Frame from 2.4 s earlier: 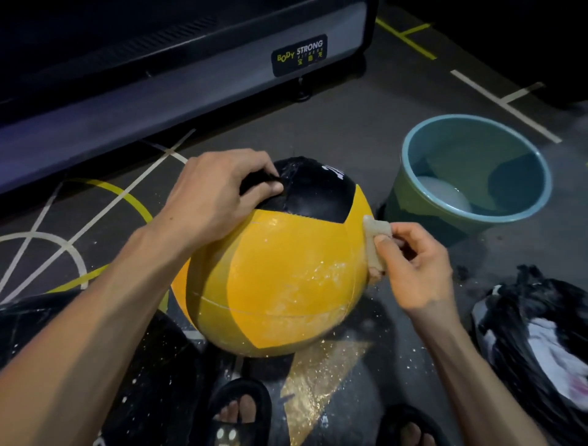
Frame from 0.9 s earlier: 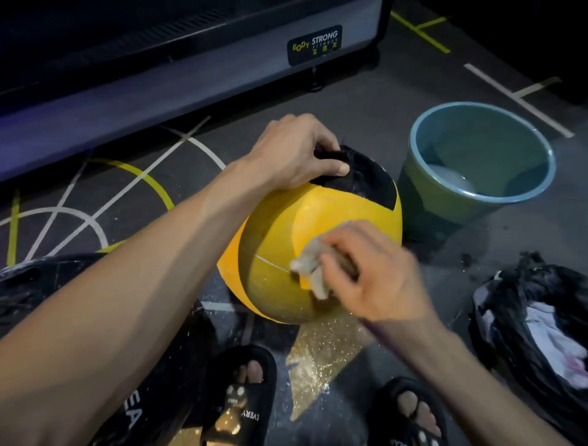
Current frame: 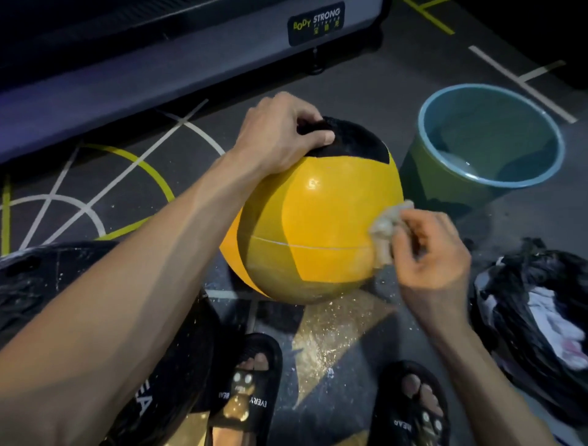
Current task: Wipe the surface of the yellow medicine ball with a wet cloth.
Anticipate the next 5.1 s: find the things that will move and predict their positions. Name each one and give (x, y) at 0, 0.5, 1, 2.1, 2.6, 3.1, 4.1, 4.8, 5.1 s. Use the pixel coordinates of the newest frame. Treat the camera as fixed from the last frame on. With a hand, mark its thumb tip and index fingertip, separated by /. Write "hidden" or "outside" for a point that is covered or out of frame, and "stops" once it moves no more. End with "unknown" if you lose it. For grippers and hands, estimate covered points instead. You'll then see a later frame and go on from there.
yellow and black medicine ball: (312, 213) (304, 211) (303, 212) (287, 219) (335, 219) (317, 215) (302, 220) (310, 229) (304, 232)
small grey cloth: (388, 230) (353, 201) (376, 226) (364, 243) (429, 239) (360, 224) (390, 170) (421, 193) (373, 201)
left hand: (333, 129)/(322, 133) (312, 127)/(306, 133) (304, 133)/(300, 133) (250, 132)/(252, 138) (291, 122)/(300, 133) (278, 144)/(283, 136) (254, 155)/(265, 146) (265, 159)/(273, 151) (257, 166)/(265, 153)
right hand: (399, 228)/(395, 218) (367, 197)/(365, 190) (374, 228)/(381, 223) (361, 243)/(363, 243) (436, 232)/(440, 232) (360, 242)/(357, 218) (392, 170)/(389, 168) (425, 184)/(417, 190) (384, 210)/(376, 200)

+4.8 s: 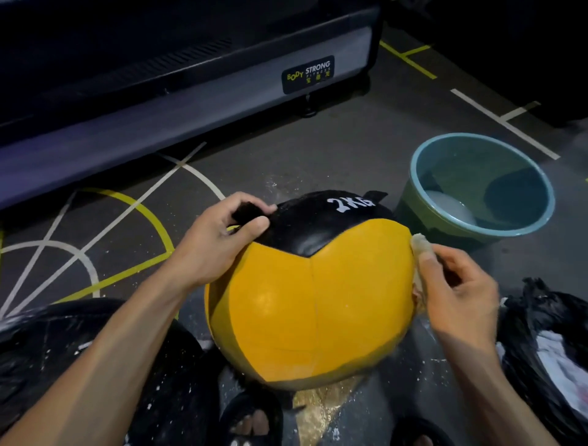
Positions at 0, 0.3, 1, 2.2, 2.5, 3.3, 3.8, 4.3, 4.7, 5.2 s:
yellow and black medicine ball: (311, 289) (304, 292) (309, 298) (317, 318) (321, 316) (308, 287) (314, 275) (300, 273) (297, 274) (282, 265)
small grey cloth: (421, 252) (374, 262) (394, 231) (299, 224) (324, 203) (441, 241) (452, 276) (399, 247) (396, 239) (380, 239)
left hand: (264, 219)/(271, 209) (255, 226)/(263, 212) (267, 235)/(269, 215) (273, 234)/(288, 235) (273, 238)/(284, 235) (248, 200)/(250, 180) (311, 221)/(301, 190) (284, 234)/(279, 196) (272, 239)/(268, 201) (245, 227)/(250, 197)
right hand: (425, 244)/(417, 247) (385, 271)/(376, 261) (399, 235)/(392, 230) (313, 208)/(303, 210) (338, 186)/(329, 186) (472, 233)/(458, 224) (474, 271)/(479, 265) (405, 262)/(402, 249) (405, 245)/(400, 239) (385, 250)/(381, 242)

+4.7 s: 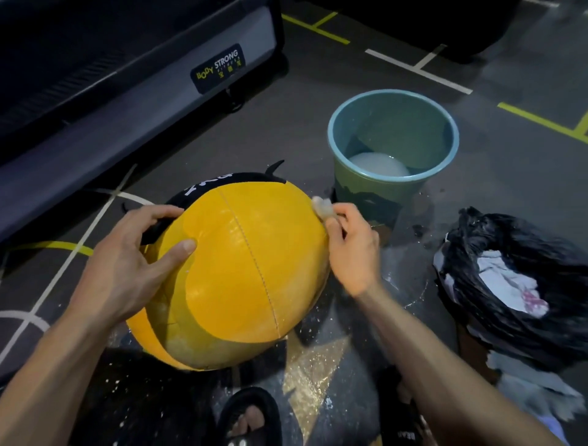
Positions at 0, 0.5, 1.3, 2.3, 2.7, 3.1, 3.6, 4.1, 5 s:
yellow and black medicine ball: (231, 271) (216, 267) (218, 262) (226, 263) (228, 265) (229, 253) (247, 240) (251, 237) (245, 236)
small grey cloth: (323, 210) (308, 214) (255, 278) (178, 338) (223, 218) (262, 280) (236, 321) (225, 311) (326, 258)
left hand: (192, 246)/(183, 209) (165, 241)/(161, 210) (183, 219)/(172, 192) (169, 205)/(189, 195) (154, 191)/(192, 188) (200, 230)/(200, 177) (215, 224)/(203, 176) (221, 215)/(207, 171) (204, 220)/(193, 174)
right hand: (332, 213)/(328, 208) (314, 223)/(310, 216) (256, 288)/(254, 278) (218, 330)/(185, 333) (242, 222)/(232, 220) (283, 277)/(262, 273) (247, 325)/(243, 318) (227, 322)/(223, 325) (332, 271)/(324, 258)

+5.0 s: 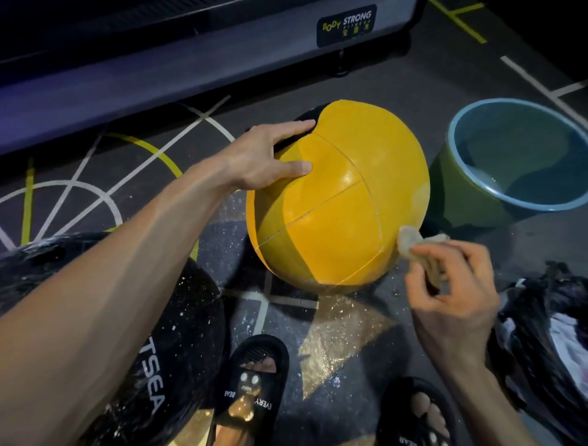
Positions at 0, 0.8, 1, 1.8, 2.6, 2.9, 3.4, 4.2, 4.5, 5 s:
yellow and black medicine ball: (338, 197) (325, 199) (321, 199) (319, 199) (322, 203) (316, 205) (306, 207) (342, 143) (349, 159) (345, 159)
small grey cloth: (419, 248) (329, 243) (404, 199) (339, 214) (412, 216) (387, 197) (403, 223) (466, 147) (450, 157) (397, 161)
left hand: (311, 166)/(313, 119) (283, 178)/(296, 129) (276, 179)/(287, 131) (302, 154)/(314, 105) (319, 185)/(326, 135) (303, 192)/(308, 141) (274, 155)/(264, 124) (261, 159)/(258, 118) (267, 170)/(269, 134) (351, 154)/(345, 95)
right hand: (420, 263)/(415, 247) (334, 253)/(322, 245) (402, 211)/(407, 194) (332, 237)/(332, 213) (415, 223)/(416, 208) (386, 209)/(384, 193) (404, 225)/(406, 208) (464, 159)/(470, 141) (443, 175)/(451, 152) (389, 187)/(392, 164)

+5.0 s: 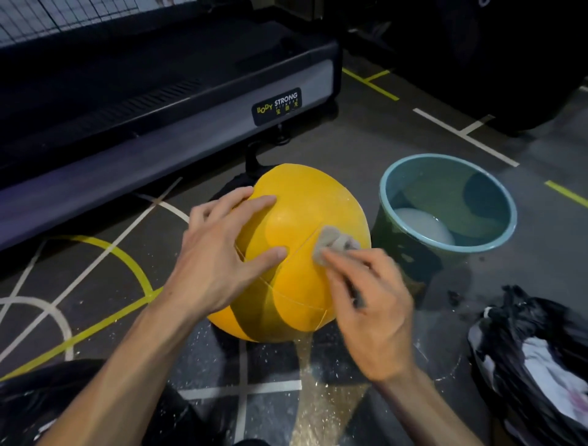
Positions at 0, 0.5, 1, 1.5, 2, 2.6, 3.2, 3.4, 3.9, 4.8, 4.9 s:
yellow and black medicine ball: (283, 253) (282, 265) (266, 272) (245, 275) (236, 290) (228, 299) (224, 307) (226, 306) (227, 318) (287, 284) (275, 284)
small grey cloth: (333, 245) (317, 250) (341, 219) (257, 265) (328, 249) (313, 260) (297, 268) (321, 268) (334, 302) (331, 297) (308, 301)
left hand: (286, 251)/(273, 192) (270, 285)/(263, 226) (227, 303)/(226, 238) (193, 268)/(197, 228) (209, 278)/(200, 226) (191, 292)/(191, 239) (173, 315)/(187, 255) (174, 311)/(189, 250) (186, 228)/(186, 220) (268, 256)/(264, 224) (279, 282)/(274, 249)
right hand: (332, 270)/(328, 248) (317, 272)/(308, 253) (345, 219)/(339, 206) (255, 292)/(248, 269) (329, 255)/(324, 238) (315, 272)/(308, 254) (307, 281)/(296, 261) (330, 264)/(323, 249) (340, 295)/(333, 278) (333, 320)/(327, 291) (310, 328)/(300, 302)

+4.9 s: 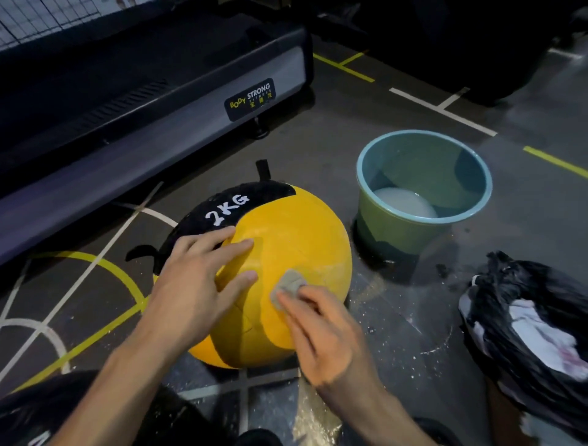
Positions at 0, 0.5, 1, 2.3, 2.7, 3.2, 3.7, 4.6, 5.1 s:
yellow and black medicine ball: (254, 274) (251, 278) (246, 278) (222, 279) (219, 272) (220, 271) (220, 275) (217, 294) (275, 221)
small grey cloth: (288, 287) (295, 282) (274, 298) (274, 269) (283, 244) (310, 237) (310, 257) (306, 294) (312, 254)
left hand: (256, 271)/(252, 240) (249, 283)/(240, 253) (215, 291)/(217, 257) (209, 278)/(215, 233) (200, 270)/(214, 229) (199, 268)/(215, 232) (213, 263)/(223, 239) (252, 194)/(251, 194) (220, 180)/(213, 178)
right hand: (294, 313)/(281, 289) (300, 300)/(288, 286) (290, 315)/(274, 304) (275, 287)/(264, 275) (283, 254)/(277, 245) (311, 232)/(303, 225) (312, 260)/(306, 249) (304, 307)/(299, 291) (305, 276)/(295, 258)

